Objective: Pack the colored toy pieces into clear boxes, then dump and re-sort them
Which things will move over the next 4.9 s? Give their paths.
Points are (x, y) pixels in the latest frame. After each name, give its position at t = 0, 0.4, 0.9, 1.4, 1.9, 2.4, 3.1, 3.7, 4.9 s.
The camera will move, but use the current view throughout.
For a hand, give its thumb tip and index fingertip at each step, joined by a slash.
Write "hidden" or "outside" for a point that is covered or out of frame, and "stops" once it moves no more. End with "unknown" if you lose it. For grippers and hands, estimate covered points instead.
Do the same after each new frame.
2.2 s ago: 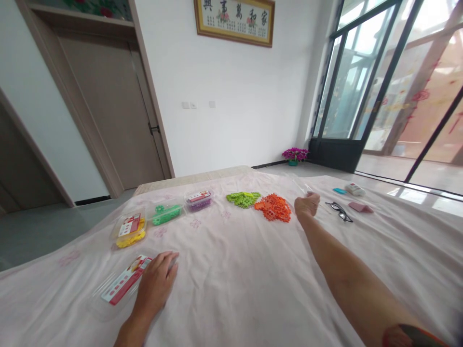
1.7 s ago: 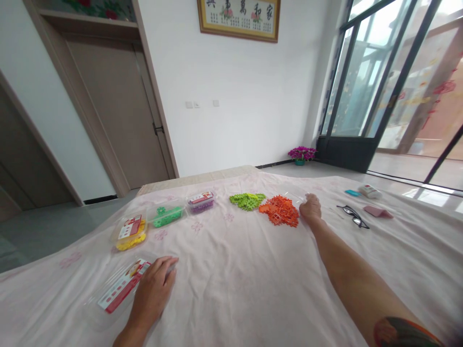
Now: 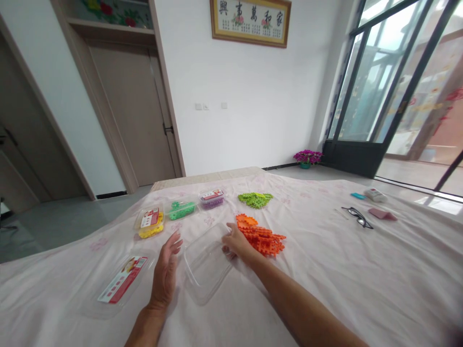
clear plastic box: (207, 264) (205, 257) (211, 255) (210, 254) (209, 255) (212, 253) stops
orange gear piece: hidden hidden hidden hidden (259, 226) (252, 214) (204, 252) stops
orange gear piece: hidden hidden hidden hidden hidden hidden hidden (239, 225) (229, 223)
left hand: (172, 253)/(176, 235) (184, 247)/(181, 235) (195, 258)/(198, 243) (197, 257)/(201, 245) (197, 256)/(202, 246) (203, 261)/(201, 239) stops
right hand: (220, 239)/(225, 222) (224, 236)/(222, 228) (266, 237)/(259, 230) (260, 223)/(262, 232) (263, 216)/(268, 227) (254, 210)/(252, 212) (240, 219)/(233, 216) (243, 227)/(241, 222) (233, 217)/(236, 228)

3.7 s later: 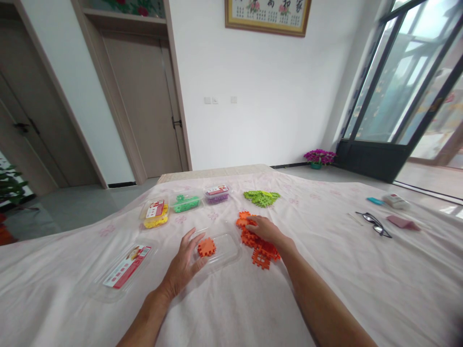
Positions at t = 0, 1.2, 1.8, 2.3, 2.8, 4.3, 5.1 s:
orange gear piece: (244, 223) (234, 220) (224, 244) stops
right hand: (248, 226)/(246, 220) (238, 215)/(241, 227) (246, 238)/(245, 228) (250, 239)/(248, 231) (250, 226)/(252, 228) (247, 246)/(245, 225) (258, 230)/(259, 218)

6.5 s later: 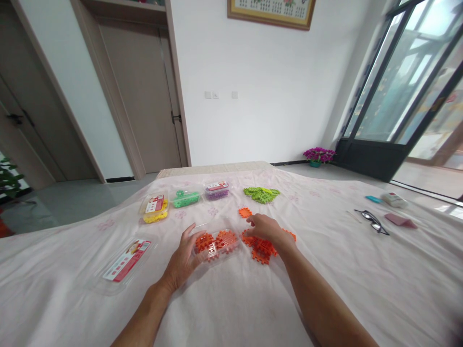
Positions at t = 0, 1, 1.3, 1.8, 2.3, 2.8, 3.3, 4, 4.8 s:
pile of orange toy pieces: (263, 246) (263, 246) (263, 246) (263, 246) (263, 246) (265, 244) (254, 225) stops
orange gear piece: (245, 212) (246, 213) (245, 211) (212, 235) hidden hidden hidden hidden hidden
left hand: (205, 250)/(205, 233) (206, 250)/(205, 233) (206, 250)/(205, 233) (205, 249)/(197, 223) (206, 250)/(210, 239) (203, 247)/(205, 236) stops
right hand: (247, 236)/(247, 224) (245, 216)/(249, 215) (244, 214)/(248, 212) (215, 225)/(215, 217) (251, 232)/(246, 221) (265, 261)/(260, 231) (243, 229)/(244, 218) (248, 218)/(244, 217) (262, 210)/(259, 213)

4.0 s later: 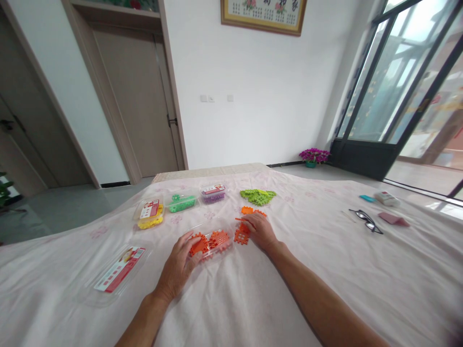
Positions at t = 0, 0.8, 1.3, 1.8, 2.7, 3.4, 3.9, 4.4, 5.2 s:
pile of orange toy pieces: (247, 225) (250, 227) (247, 227) (246, 229) (243, 228) (210, 240) stops
right hand: (244, 221)/(240, 221) (258, 213)/(256, 215) (253, 220)/(256, 219) (252, 222)/(252, 222) (243, 210)/(247, 219) (223, 234)/(219, 234) (252, 222)/(252, 220) (258, 236)/(258, 224) (229, 221)/(233, 221)

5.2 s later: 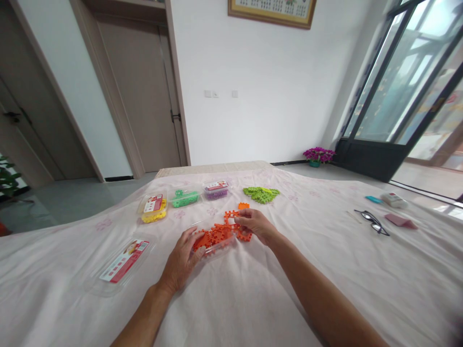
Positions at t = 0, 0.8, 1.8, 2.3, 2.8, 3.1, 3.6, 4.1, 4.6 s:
orange gear piece: (243, 231) hidden (245, 227) (242, 228) (237, 212) (225, 233) hidden hidden hidden
left hand: (202, 246)/(204, 234) (202, 246)/(204, 230) (203, 246)/(207, 237) (201, 245)/(199, 227) (209, 249)/(200, 223) (214, 251)/(200, 221) (211, 249)/(214, 238) (209, 247)/(209, 229) (205, 244)/(203, 224)
right hand: (233, 218)/(237, 218) (225, 233)/(221, 227) (242, 235)/(246, 228) (242, 230)/(244, 231) (241, 210)/(237, 212) (224, 223)/(220, 219) (257, 213)/(255, 206) (251, 213)/(251, 217) (253, 204)/(251, 208)

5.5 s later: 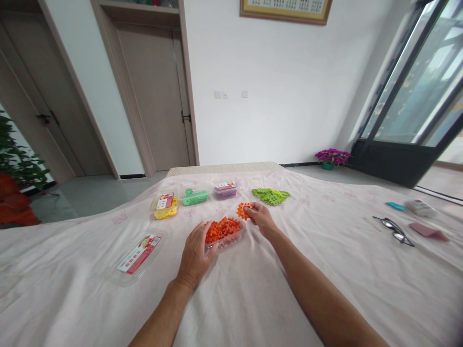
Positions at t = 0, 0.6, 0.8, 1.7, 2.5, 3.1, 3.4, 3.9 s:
orange square piece: (245, 210) (229, 226) hidden hidden hidden hidden hidden hidden
left hand: (214, 242)/(212, 223) (216, 242)/(211, 223) (216, 242)/(213, 223) (216, 244)/(218, 226) (215, 244)/(218, 228) (214, 245)/(219, 229) (208, 242)/(210, 223) (168, 242)/(146, 231)
right hand: (244, 208)/(247, 210) (229, 225)/(225, 222) (232, 225)/(229, 223) (229, 222)/(224, 221) (230, 224)/(226, 222) (225, 225)/(220, 219) (247, 212)/(241, 209) (245, 215)/(239, 215)

